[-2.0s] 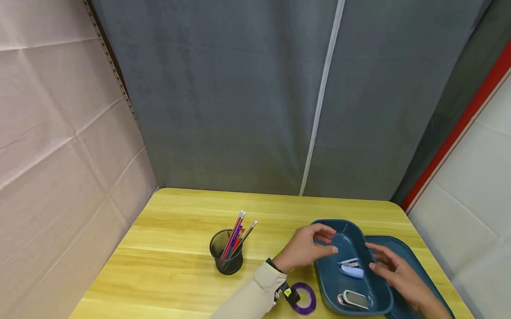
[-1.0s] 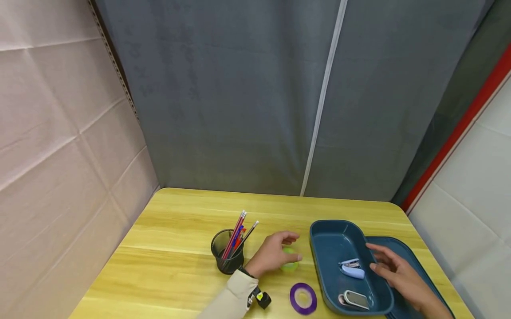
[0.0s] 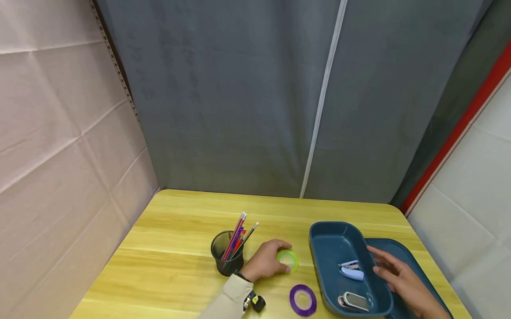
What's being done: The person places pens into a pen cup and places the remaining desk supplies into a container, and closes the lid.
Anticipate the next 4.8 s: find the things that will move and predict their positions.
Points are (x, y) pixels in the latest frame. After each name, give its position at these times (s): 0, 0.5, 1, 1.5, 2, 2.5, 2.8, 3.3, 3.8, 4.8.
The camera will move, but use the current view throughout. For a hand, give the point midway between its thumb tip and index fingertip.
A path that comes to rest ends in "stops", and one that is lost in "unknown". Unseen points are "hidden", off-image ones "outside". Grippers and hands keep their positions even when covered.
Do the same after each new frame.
green tape roll: (287, 261) (290, 262) (290, 262) (291, 263) (294, 261) (298, 252) (305, 247) (314, 244) (320, 240) (330, 238)
left hand: (292, 261) (293, 263) (294, 263) (292, 260) (294, 256) (297, 248) (303, 243) (312, 239) (318, 237) (330, 234)

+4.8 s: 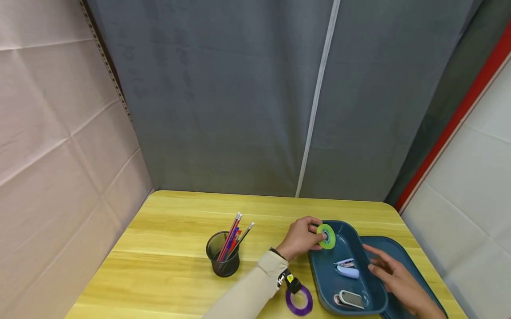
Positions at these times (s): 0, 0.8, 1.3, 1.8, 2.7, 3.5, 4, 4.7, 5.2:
green tape roll: (326, 237) (328, 253) stops
left hand: (326, 233) (327, 234) (326, 234) (322, 236) (313, 251) (305, 283) (301, 290) (301, 304) (303, 302)

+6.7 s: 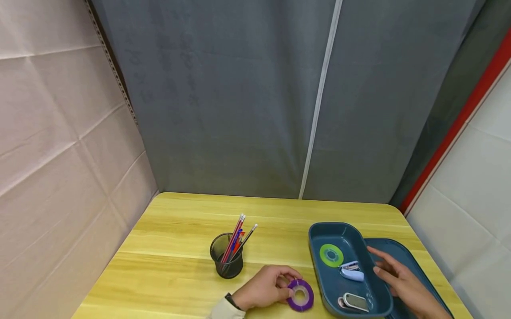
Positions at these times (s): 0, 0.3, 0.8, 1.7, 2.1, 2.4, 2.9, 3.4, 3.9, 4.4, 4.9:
purple tape roll: (300, 295) (300, 288) (302, 270) (318, 249) (318, 247) (318, 246) (324, 253) stops
left hand: (299, 291) (297, 284) (299, 266) (317, 245) (319, 243) (320, 242) (320, 242) (319, 243) (317, 246) (316, 257) (321, 274)
right hand: (373, 258) (373, 258) (373, 258) (373, 259) (373, 258) (373, 258) (373, 258) (373, 258) (372, 257) (384, 256) (408, 260)

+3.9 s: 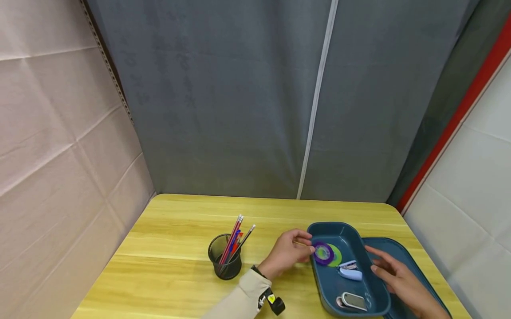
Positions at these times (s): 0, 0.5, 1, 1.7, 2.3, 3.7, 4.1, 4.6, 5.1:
blue container lid: (402, 280) (402, 280) (402, 280) (402, 280) (404, 279) (410, 273) (406, 265) (403, 260) (393, 255)
left hand: (315, 246) (314, 257) (319, 273) (326, 281) (326, 281) (324, 277) (324, 275) stops
right hand: (370, 257) (382, 255) (406, 259) (420, 275) (421, 278) (434, 258) (425, 245) (418, 235) (397, 229)

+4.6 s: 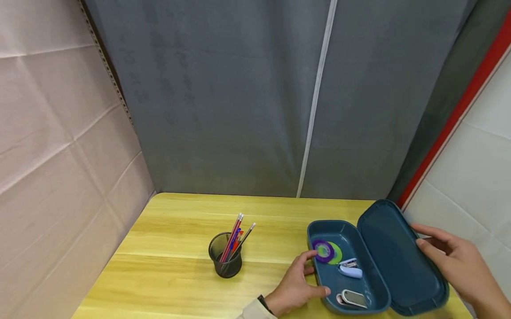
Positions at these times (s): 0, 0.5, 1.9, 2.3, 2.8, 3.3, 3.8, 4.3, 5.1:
blue container lid: (403, 258) (393, 253) (357, 258) (356, 259) (355, 260) (354, 262) (352, 263) stops
left hand: (325, 273) (323, 271) (344, 251) (339, 252) (336, 255) (330, 259) (323, 262) (321, 266) (318, 265)
right hand: (418, 232) (397, 226) (338, 240) (346, 236) (372, 246) (370, 252) stops

